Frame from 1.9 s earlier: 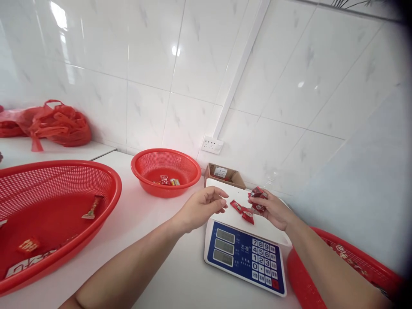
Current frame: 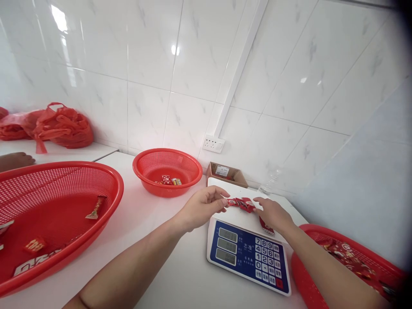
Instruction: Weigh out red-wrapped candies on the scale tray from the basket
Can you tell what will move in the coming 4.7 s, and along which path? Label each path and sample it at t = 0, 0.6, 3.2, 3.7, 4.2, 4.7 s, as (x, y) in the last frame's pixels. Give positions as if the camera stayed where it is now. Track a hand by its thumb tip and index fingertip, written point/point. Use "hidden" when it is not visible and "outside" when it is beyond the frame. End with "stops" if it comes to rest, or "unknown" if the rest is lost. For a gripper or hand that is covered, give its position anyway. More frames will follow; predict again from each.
left hand: (232, 201)/(229, 199) (233, 203)/(231, 201) (229, 203)/(231, 200) (232, 203)/(231, 200) (232, 201)/(231, 198) (183, 213)/(184, 207)
right hand: (255, 207)/(252, 201) (265, 211)/(251, 199) unknown

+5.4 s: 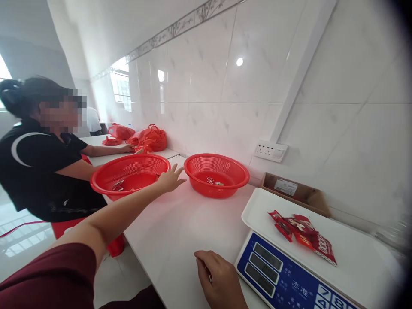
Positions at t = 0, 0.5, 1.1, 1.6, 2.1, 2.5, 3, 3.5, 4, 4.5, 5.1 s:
bright red candy with gold print: (305, 241) (305, 241) (305, 241) (305, 241) (305, 241) (305, 241) (305, 241) (305, 241) (305, 241) (305, 241) (294, 243)
dark red square candy packet: (302, 226) (302, 226) (302, 226) (302, 226) (302, 226) (302, 226) (302, 226) (302, 226) (293, 222) (285, 219) hidden
left hand: (187, 179)/(184, 169) (204, 185)/(203, 178) (207, 198)/(206, 184) (208, 197)/(208, 185) (208, 196)/(209, 185) (252, 211)/(256, 205) (307, 244)/(313, 228) (308, 241)/(308, 218) (346, 267)/(345, 246) (295, 222)/(291, 206) (337, 254)/(329, 233)
right hand: (202, 260)/(194, 260) (202, 259)/(195, 258) (205, 259)/(200, 257) (205, 259)/(199, 257) (200, 264)/(194, 261) (196, 269)/(190, 261) (201, 270)/(193, 256) (203, 266)/(196, 254) stops

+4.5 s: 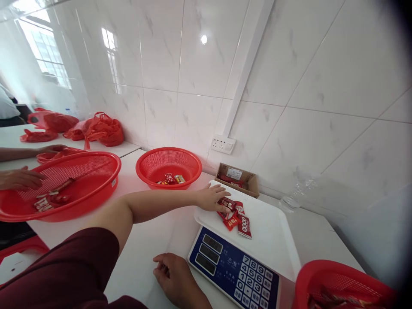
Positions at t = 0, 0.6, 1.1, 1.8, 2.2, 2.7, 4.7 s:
small red plastic basket: (169, 169) (169, 169) (169, 169) (169, 169) (169, 169) (169, 169) (159, 196)
long dark red packet with white lettering: (245, 226) (246, 230) (248, 232) (242, 233) (246, 233) (243, 234) (243, 234)
left hand: (232, 214)/(232, 197) (253, 235)/(253, 215) (255, 242)/(252, 223) (243, 230)/(245, 206) (255, 244)/(253, 222) (235, 225)/(241, 204) (129, 178)/(126, 176)
right hand: (157, 274)/(151, 263) (157, 272)/(150, 262) (157, 272)/(151, 263) (157, 269)/(152, 261) (158, 269)/(152, 261) (158, 269)/(153, 261) (157, 265)/(154, 259)

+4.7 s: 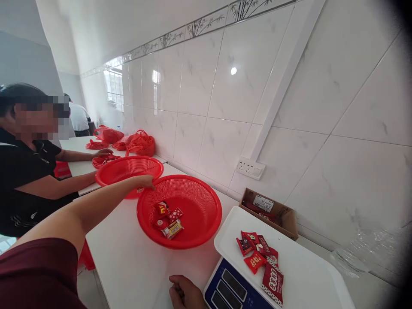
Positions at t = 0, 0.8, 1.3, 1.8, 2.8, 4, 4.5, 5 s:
small red plastic basket: (179, 211) (184, 183) (191, 187) (194, 185) stops
long dark red packet with white lettering: (273, 282) (273, 282) (273, 282) (273, 282) (273, 282) (270, 240) hidden hidden
bright red candy with gold print: (255, 262) (255, 262) (255, 262) (264, 262) hidden hidden hidden hidden
left hand: (156, 188)/(153, 186) (166, 184)/(166, 180) (209, 211)/(205, 207) (277, 285)/(279, 246) (211, 195)/(208, 185) (275, 254)/(276, 244) (283, 286)/(280, 272) (258, 243)/(267, 239)

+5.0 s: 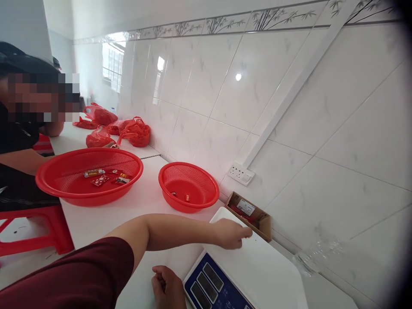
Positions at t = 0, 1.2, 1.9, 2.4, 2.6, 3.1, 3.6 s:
left hand: (241, 241)/(248, 239) (224, 203)/(230, 211) (217, 200)/(219, 200) stops
right hand: (155, 277)/(151, 270) (177, 293)/(175, 278) outside outside outside outside unknown

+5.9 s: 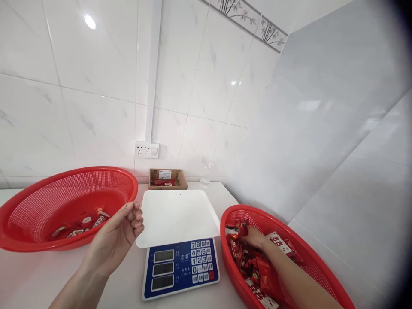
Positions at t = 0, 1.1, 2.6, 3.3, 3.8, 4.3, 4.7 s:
shiny red packet with gold lettering: hidden hidden hidden hidden hidden (259, 233) (227, 212)
right hand: (238, 237)/(239, 235) (268, 224)/(271, 225) (250, 255)/(240, 234) (265, 226)/(263, 225) (251, 241)/(250, 237) (255, 235)/(253, 234) (227, 209)/(228, 205)

